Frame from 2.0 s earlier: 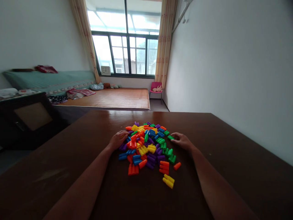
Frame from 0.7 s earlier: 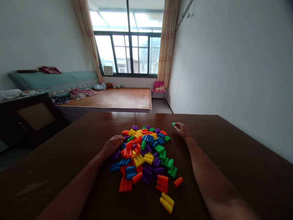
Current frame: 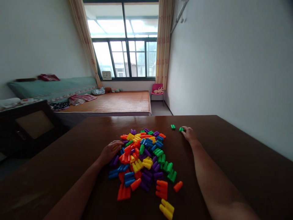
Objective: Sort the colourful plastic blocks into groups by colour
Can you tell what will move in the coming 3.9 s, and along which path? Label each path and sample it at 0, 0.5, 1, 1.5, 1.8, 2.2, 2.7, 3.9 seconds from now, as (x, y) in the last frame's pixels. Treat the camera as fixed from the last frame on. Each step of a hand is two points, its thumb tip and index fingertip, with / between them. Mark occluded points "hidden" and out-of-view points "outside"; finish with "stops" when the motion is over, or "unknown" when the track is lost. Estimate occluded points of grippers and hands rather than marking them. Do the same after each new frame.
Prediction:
green plastic block: (182, 130) (177, 127) (175, 126) stops
green plastic block: hidden hidden hidden (159, 143) (159, 143) (160, 142) (184, 129) hidden
right hand: (183, 132)/(182, 128) (182, 132)/(177, 127) (162, 138)/(159, 134) (163, 142)/(159, 140) (161, 145)/(157, 141) (163, 145)/(158, 142) (189, 131)/(184, 128) (174, 130)/(170, 128)

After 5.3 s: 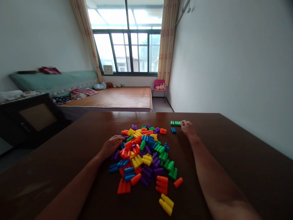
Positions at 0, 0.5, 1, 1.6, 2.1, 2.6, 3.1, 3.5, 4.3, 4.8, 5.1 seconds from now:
green plastic block: hidden hidden hidden hidden hidden (159, 149) (159, 149) (161, 148) (174, 127) (173, 126) (172, 126)
right hand: (180, 123)/(180, 124) (183, 128)/(178, 127) (177, 128)/(172, 125) (185, 128)/(180, 125) (178, 127)/(174, 125) (170, 134)/(169, 134) (155, 138)/(155, 138) (164, 156)/(165, 150) (176, 129)/(176, 127) (175, 127)/(174, 124) (162, 141)/(162, 139)

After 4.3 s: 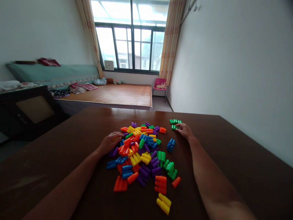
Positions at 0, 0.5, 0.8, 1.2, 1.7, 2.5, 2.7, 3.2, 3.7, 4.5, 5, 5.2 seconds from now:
green plastic block: (158, 142) (158, 142) (159, 141) (166, 131) (178, 126) stops
green plastic block: hidden hidden hidden (159, 154) (159, 154) (159, 154) (160, 150) (184, 128) (181, 127) stops
green plastic block: hidden hidden hidden hidden hidden hidden hidden (161, 156) (161, 156) (164, 137) (186, 128) (185, 127)
right hand: (176, 129)/(176, 127) (175, 127)/(174, 124) (161, 140)/(161, 138) (168, 133)/(169, 132) (178, 128)/(180, 128) (162, 162)/(163, 153) (164, 154)/(160, 148) (184, 131)/(184, 127) (179, 127)/(179, 125) (168, 138)/(168, 138) (188, 126)/(189, 128) (188, 127)/(189, 126)

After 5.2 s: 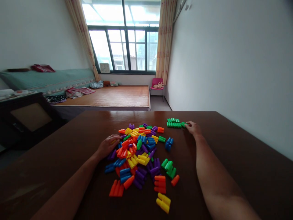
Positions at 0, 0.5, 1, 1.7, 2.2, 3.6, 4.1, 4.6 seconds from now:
green plastic block: (162, 139) (162, 139) (161, 138) (190, 126) (188, 125) (182, 127) stops
green plastic block: (139, 144) (139, 144) (139, 144) (139, 144) (139, 144) (142, 144) (179, 134) (182, 134)
right hand: (185, 125)/(186, 124) (182, 124)/(183, 122) (161, 138)/(160, 135) (189, 124)/(192, 126) (185, 127)/(188, 124) (141, 147)/(136, 146) (179, 132)/(180, 135) (182, 139)/(178, 134)

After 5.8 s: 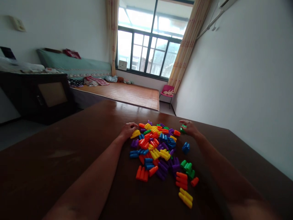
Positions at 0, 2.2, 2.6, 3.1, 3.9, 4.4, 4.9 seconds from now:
green plastic block: (186, 166) (186, 166) (186, 166) (185, 162) (199, 147) (194, 134) (185, 121)
right hand: (180, 127)/(178, 122) (184, 130)/(181, 128) (169, 143)/(166, 136) (189, 165)/(182, 158) (202, 148)/(201, 144) (194, 137)/(192, 132) (185, 124)/(183, 120)

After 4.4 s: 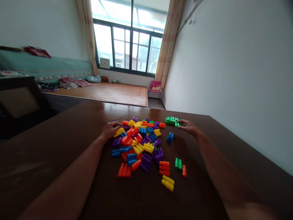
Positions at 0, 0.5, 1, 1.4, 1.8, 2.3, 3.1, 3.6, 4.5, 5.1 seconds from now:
green plastic block: (178, 125) (169, 114) (163, 117) (165, 118) (165, 118) (165, 118) (165, 118) hidden hidden hidden
green plastic block: (179, 164) (179, 164) (179, 164) (179, 164) (179, 164) (178, 138) (169, 117) hidden hidden hidden
blue plastic block: (169, 139) (169, 139) (169, 139) (169, 139) (169, 139) (169, 139) (169, 139) (169, 139) (179, 129) (180, 133)
right hand: (177, 127)/(176, 123) (169, 116)/(168, 113) (162, 118)/(162, 116) (162, 110)/(163, 113) (172, 137)/(172, 138) (180, 143)/(177, 136) (169, 118)/(167, 116) (161, 126)/(166, 130) (180, 129)/(177, 128) (157, 125)/(157, 122)

